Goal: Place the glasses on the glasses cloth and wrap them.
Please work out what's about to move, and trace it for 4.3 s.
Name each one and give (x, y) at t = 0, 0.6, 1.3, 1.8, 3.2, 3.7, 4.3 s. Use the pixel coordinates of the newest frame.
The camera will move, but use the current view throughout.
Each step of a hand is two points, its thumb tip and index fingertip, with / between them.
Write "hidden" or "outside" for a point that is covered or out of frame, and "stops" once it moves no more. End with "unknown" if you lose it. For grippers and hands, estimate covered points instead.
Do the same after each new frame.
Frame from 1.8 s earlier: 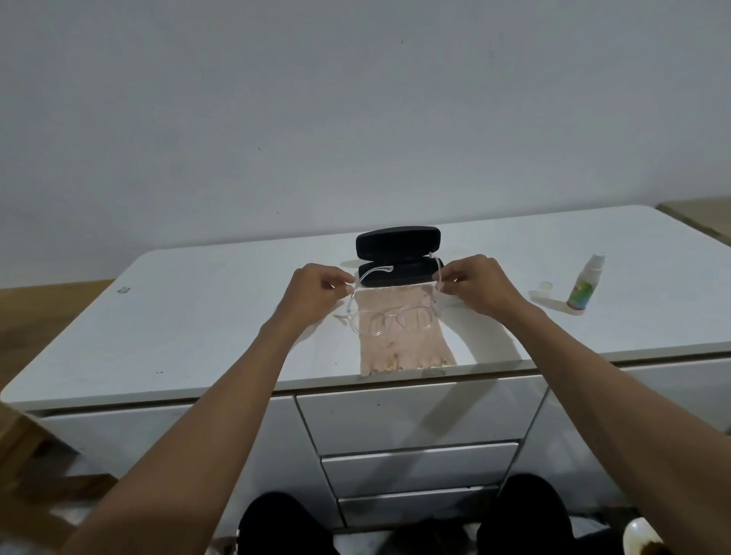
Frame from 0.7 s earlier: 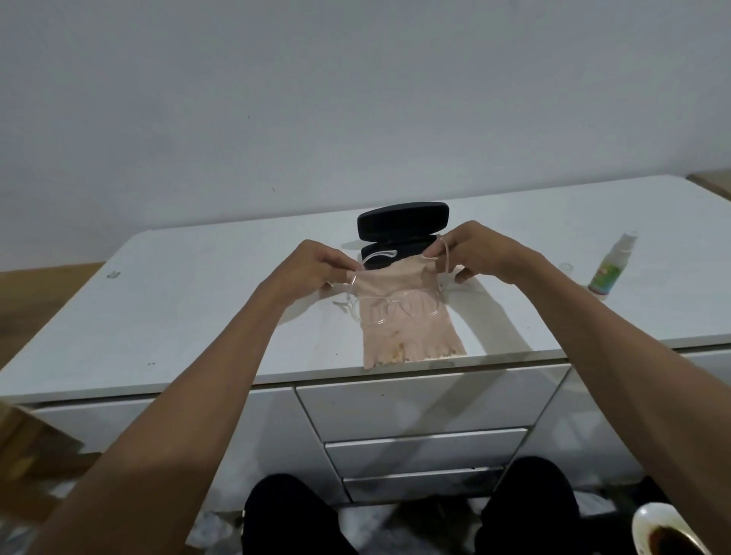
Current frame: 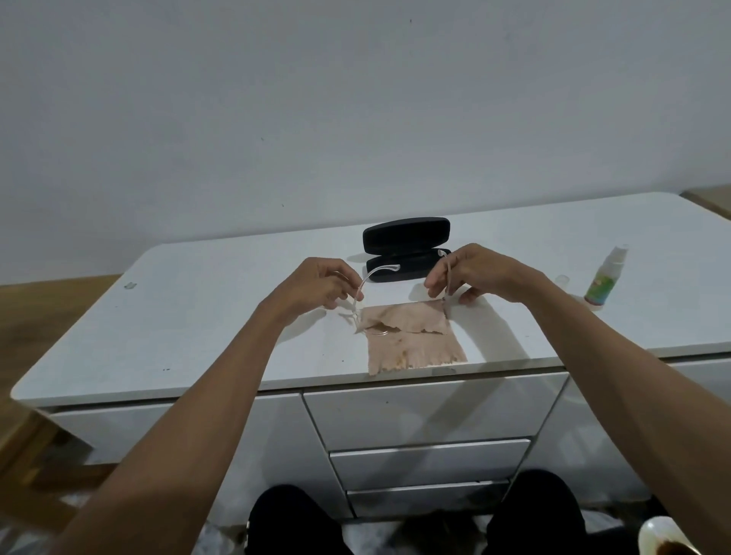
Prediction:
peach glasses cloth: (410, 336) (413, 337) (409, 327) (400, 320) (407, 318) (398, 323) (406, 320)
left hand: (332, 297)/(355, 292) (382, 358)/(378, 349) (377, 341)/(380, 342) (368, 308)/(365, 316) (367, 304)/(379, 292) (339, 289)/(350, 275) (386, 336)/(385, 301)
right hand: (457, 287)/(433, 291) (468, 326)/(459, 328) (450, 326)/(443, 328) (437, 296)/(447, 301) (448, 277)/(443, 272) (419, 299)/(405, 291) (429, 323)/(427, 299)

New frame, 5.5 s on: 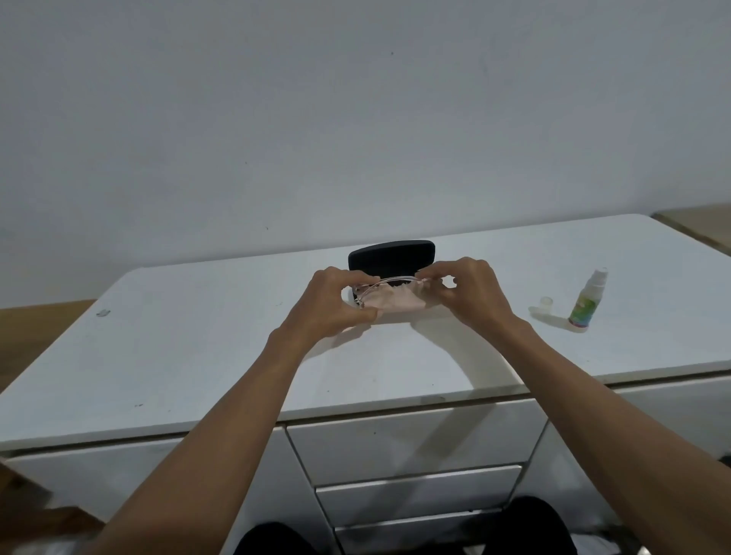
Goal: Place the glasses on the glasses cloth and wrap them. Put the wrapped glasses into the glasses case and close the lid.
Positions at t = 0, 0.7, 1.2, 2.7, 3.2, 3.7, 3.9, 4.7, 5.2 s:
peach glasses cloth: (394, 298) (389, 284) (390, 286) (391, 286) (391, 286) hidden hidden hidden hidden
black glasses case: (392, 267) (392, 267) (392, 267) (394, 273) (393, 275) (394, 285) (394, 286) (379, 241) (382, 239)
left hand: (374, 313)/(377, 280) (370, 289)/(374, 270) (359, 280)/(371, 269) (356, 252)/(349, 256) (363, 254)/(361, 267) (352, 287)/(360, 280) (369, 303)/(367, 279) (360, 254)/(351, 236) (366, 252)/(353, 231)
right hand: (427, 285)/(418, 281) (419, 270)/(407, 263) (422, 270)/(407, 262) (426, 245)/(431, 242) (421, 247)/(428, 252) (426, 284)/(427, 275) (417, 297)/(417, 271) (400, 246)/(401, 230) (409, 247)/(406, 232)

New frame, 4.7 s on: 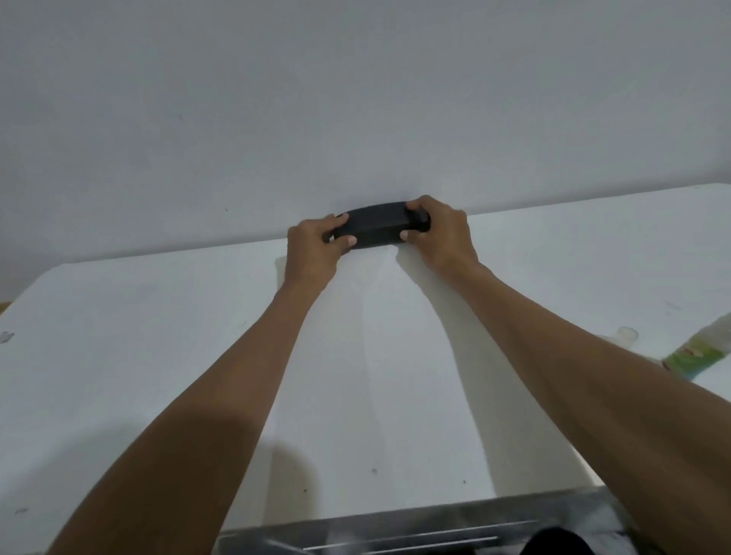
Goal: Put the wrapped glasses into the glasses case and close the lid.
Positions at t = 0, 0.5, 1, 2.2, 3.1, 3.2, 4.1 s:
small spray bottle with green label: (699, 351) (699, 351) (699, 351) (717, 324) (604, 277) (566, 261) (459, 198)
small clear bottle cap: (626, 336) (626, 336) hidden outside (616, 246) (578, 231) (466, 168)
left hand: (352, 244)/(340, 219) (361, 244)/(342, 212) (534, 319)/(530, 288) outside (488, 293)/(436, 276) (467, 293)/(407, 272) (470, 290)/(404, 255)
right hand: (408, 234)/(409, 210) (420, 236)/(415, 214) (577, 293)/(575, 270) (696, 341)/(711, 319) (594, 295)/(599, 283) (558, 279)/(562, 267) (453, 218)/(462, 210)

